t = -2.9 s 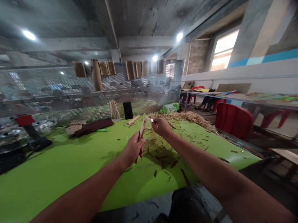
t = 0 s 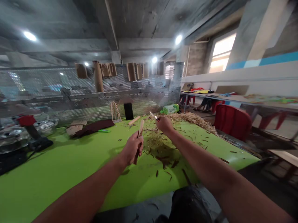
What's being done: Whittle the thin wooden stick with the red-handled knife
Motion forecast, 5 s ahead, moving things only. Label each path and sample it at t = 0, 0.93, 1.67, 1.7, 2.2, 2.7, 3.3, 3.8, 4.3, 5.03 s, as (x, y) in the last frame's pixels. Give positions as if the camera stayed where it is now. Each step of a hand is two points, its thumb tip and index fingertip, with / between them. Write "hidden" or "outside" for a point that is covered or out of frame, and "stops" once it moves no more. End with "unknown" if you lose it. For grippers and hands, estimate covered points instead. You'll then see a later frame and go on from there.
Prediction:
thin wooden stick: (140, 136) (156, 146) (140, 136) (140, 136) (143, 135) (142, 131) (144, 132) (139, 133) (127, 122) (137, 128)
red-handled knife: (156, 118) (173, 119) (145, 129) (145, 129) (153, 124) (162, 118) (158, 122) (152, 127) (151, 131) (147, 129)
left hand: (144, 137)/(145, 135) (156, 147)/(156, 141) (145, 137)/(145, 138) (145, 137)/(145, 138) (152, 144)/(152, 140) (144, 137)/(145, 134) (143, 137)/(146, 133) (136, 134)/(137, 130) (142, 131)/(140, 129) (138, 137)/(138, 132)
right hand: (158, 122)/(156, 123) (168, 123)/(169, 123) (147, 130)/(148, 131) (148, 130)/(148, 131) unknown

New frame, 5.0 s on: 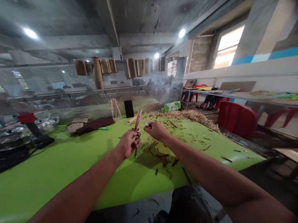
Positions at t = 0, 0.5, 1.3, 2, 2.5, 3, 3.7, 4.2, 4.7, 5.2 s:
thin wooden stick: (137, 126) (140, 127) (152, 135) (142, 128) (141, 129) (150, 135) (142, 129) (144, 129) (158, 146) (136, 129)
red-handled knife: (148, 126) (146, 129) (183, 115) (147, 127) (147, 129) (177, 115) (147, 127) (150, 125) (181, 114) (148, 126)
left hand: (138, 134)/(139, 130) (143, 132)/(142, 133) (153, 142)/(154, 140) (146, 134)/(144, 135) (146, 133)/(145, 135) (154, 143)/(154, 145) (145, 133)/(144, 135) (148, 135)/(146, 137) (154, 144)/(153, 145) (141, 136)/(139, 131)
right hand: (145, 128)/(147, 130) (148, 131)/(148, 133) (178, 118)/(178, 119) (149, 129)/(149, 130) (150, 130)/(150, 131) (174, 117)/(173, 120) (150, 128)/(150, 130) (153, 126)/(154, 126) (179, 118)/(179, 119) (150, 129)/(150, 128)

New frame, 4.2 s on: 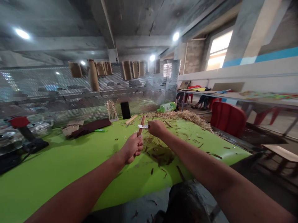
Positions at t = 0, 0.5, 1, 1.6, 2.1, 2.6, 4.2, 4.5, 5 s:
thin wooden stick: (141, 130) (154, 146) (132, 130) (130, 127) (135, 130) (143, 135) (148, 134) (140, 132) (136, 128)
red-handled knife: (147, 126) (176, 115) (144, 127) (137, 130) (139, 132) (153, 118) (167, 115) (152, 119) (142, 127)
left hand: (144, 136)/(142, 138) (150, 144)/(149, 146) (138, 137)/(136, 132) (136, 134)/(134, 130) (140, 136)/(137, 135) (147, 143)/(147, 140) (150, 144)/(150, 140) (143, 137)/(144, 134) (141, 133)/(138, 134)
right hand: (149, 126)/(150, 127) (174, 118)/(174, 119) (147, 130)/(146, 129) (141, 131)/(141, 133) (142, 131)/(143, 132) (156, 123)/(156, 124) (166, 119)/(166, 120) (152, 121)/(151, 121) (145, 129)/(145, 130)

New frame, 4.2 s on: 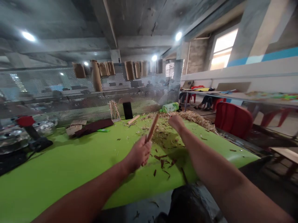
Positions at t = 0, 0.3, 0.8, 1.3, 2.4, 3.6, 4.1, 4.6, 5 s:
thin wooden stick: (150, 135) (142, 132) (138, 129) (154, 137) (141, 131) (137, 129) (137, 130) (156, 141) (139, 129)
red-handled knife: (169, 116) (154, 119) (144, 128) hidden (148, 125) (145, 128) (143, 130) (166, 118) (147, 126)
left hand: (153, 145)/(153, 140) (145, 138)/(146, 135) (143, 134)/(140, 135) (155, 147)/(157, 142) (143, 136)/(144, 136) (142, 137)/(140, 136) (142, 135)/(139, 136) (152, 146)/(154, 141) (143, 135)/(141, 135)
right hand: (169, 120)/(168, 120) (154, 121)/(153, 122) (147, 129)/(147, 131) unknown

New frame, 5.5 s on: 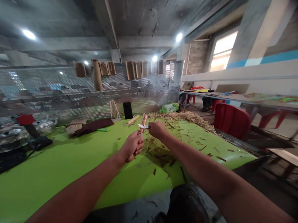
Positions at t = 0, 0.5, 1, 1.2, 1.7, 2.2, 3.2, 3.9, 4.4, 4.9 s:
thin wooden stick: (142, 128) (144, 131) (146, 128) (146, 128) (147, 128) (137, 128) (153, 137) (136, 128) (138, 128) (156, 136)
red-handled knife: (147, 127) (163, 119) (162, 116) (162, 117) (162, 118) (150, 123) (164, 118) (142, 131) (144, 129) (170, 116)
left hand: (145, 134)/(143, 134) (147, 138)/(147, 134) (142, 138)/(143, 132) (140, 137)/(142, 131) (140, 137)/(142, 130) (141, 134)/(140, 132) (152, 145)/(152, 140) (141, 136)/(137, 135) (142, 134)/(140, 134) (153, 146)/(155, 141)
right hand: (148, 127)/(149, 129) (159, 118)/(156, 119) (158, 119)/(155, 120) (159, 121)/(155, 121) (159, 123)/(156, 122) (145, 124)/(147, 128) (163, 122)/(163, 123) (145, 133)/(144, 135) (147, 130)/(147, 131) (168, 121)/(168, 122)

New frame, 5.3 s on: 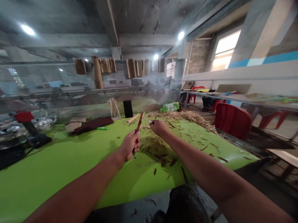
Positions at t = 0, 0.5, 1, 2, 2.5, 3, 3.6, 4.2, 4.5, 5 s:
thin wooden stick: (139, 127) (141, 127) (157, 136) (136, 125) (139, 124) (160, 136) (139, 124) (146, 129) (137, 124) (139, 125)
red-handled knife: (151, 123) (148, 125) (176, 117) (141, 129) (143, 129) (177, 115) (143, 127) (169, 115) (144, 128) (143, 129)
left hand: (141, 134)/(141, 132) (143, 133)/(144, 132) (152, 144)/(154, 141) (140, 134)/(138, 132) (144, 133)/(141, 132) (155, 149)/(156, 138) (143, 133)/(144, 129) (151, 140)/(152, 133) (142, 134)/(141, 133) (143, 136)/(141, 135)
right hand: (150, 125)/(150, 126) (150, 125)/(150, 127) (172, 119)/(172, 120) (145, 132)/(144, 134) (146, 129)/(147, 130) (174, 118)/(174, 119) (147, 129)/(146, 130) (168, 119)/(167, 120) (147, 130)/(146, 132) (147, 129)/(148, 131)

